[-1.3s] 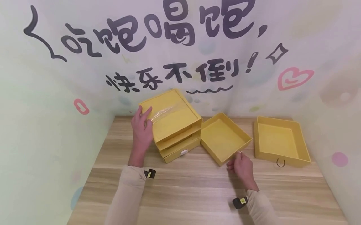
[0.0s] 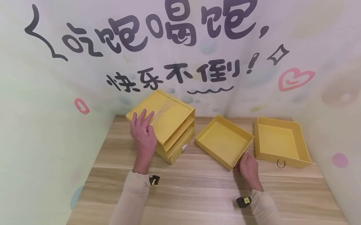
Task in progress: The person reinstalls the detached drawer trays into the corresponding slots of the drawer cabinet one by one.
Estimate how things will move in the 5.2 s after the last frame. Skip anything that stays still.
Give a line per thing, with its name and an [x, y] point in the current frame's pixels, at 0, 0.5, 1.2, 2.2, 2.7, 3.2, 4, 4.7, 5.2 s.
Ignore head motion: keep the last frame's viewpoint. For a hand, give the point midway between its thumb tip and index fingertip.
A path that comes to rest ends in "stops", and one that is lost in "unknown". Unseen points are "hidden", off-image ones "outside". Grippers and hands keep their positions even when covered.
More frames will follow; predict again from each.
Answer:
yellow drawer tray with white handle: [225, 142] [224, 142] [223, 142] [223, 142] [223, 142] [223, 141] [223, 135] stops
left hand: [149, 119] [145, 119] [134, 113] [132, 112] [132, 114] [134, 116] [138, 119] [141, 121] [142, 122]
right hand: [242, 156] [243, 153] [241, 153] [240, 153] [241, 152] [243, 151] [244, 146] [242, 144] [244, 141]

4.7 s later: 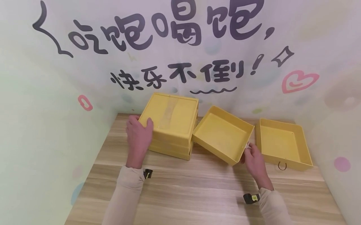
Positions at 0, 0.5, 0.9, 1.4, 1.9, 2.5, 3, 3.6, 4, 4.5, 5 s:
yellow drawer tray with white handle: [223, 135] [224, 134] [224, 135] [225, 137] [225, 137] [222, 138] [219, 138] [217, 135] stops
left hand: [144, 119] [145, 121] [145, 121] [146, 122] [146, 122] [147, 123] [148, 119] [150, 123] stops
right hand: [244, 145] [246, 142] [247, 142] [249, 143] [249, 143] [247, 141] [243, 139] [239, 136] [237, 135] stops

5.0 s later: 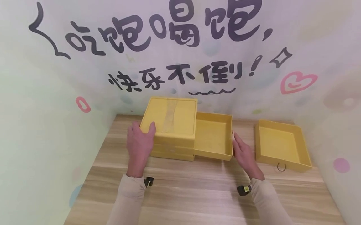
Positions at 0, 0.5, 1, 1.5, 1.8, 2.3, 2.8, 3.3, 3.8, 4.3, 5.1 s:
yellow drawer tray with white handle: [213, 136] [212, 136] [211, 136] [209, 135] [208, 135] [207, 135] [206, 134] [205, 134] stops
right hand: [234, 135] [230, 135] [226, 135] [223, 134] [222, 134] [219, 133] [216, 133] [214, 133] [212, 133] [210, 133] [208, 132]

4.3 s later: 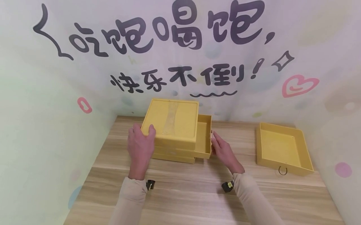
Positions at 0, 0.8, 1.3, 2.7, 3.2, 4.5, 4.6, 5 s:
yellow drawer tray with white handle: [204, 136] [203, 136] [201, 136] [198, 136] [198, 136] [196, 139] stops
right hand: [211, 135] [209, 134] [206, 134] [200, 133] [199, 133] stops

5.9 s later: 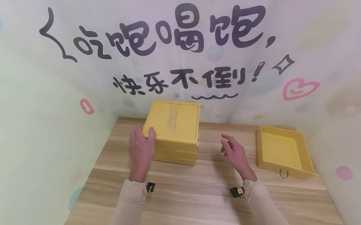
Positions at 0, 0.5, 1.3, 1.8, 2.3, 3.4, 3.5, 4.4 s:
right hand: [220, 138] [238, 145] [263, 159] [277, 166] [282, 169] [285, 171] [284, 171] [279, 171]

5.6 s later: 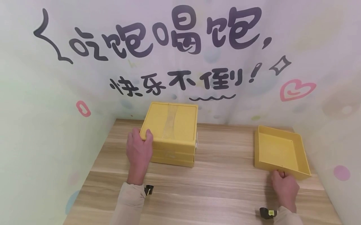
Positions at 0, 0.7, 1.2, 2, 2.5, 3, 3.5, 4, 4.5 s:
yellow drawer tray with dark ring handle: [280, 152] [279, 153] [281, 153] [281, 152] [280, 151] [277, 150] [276, 149] [277, 147] [276, 144]
right hand: [278, 176] [274, 176] [278, 177] [278, 172] [277, 170] [275, 169] [276, 169] [276, 166] [277, 165]

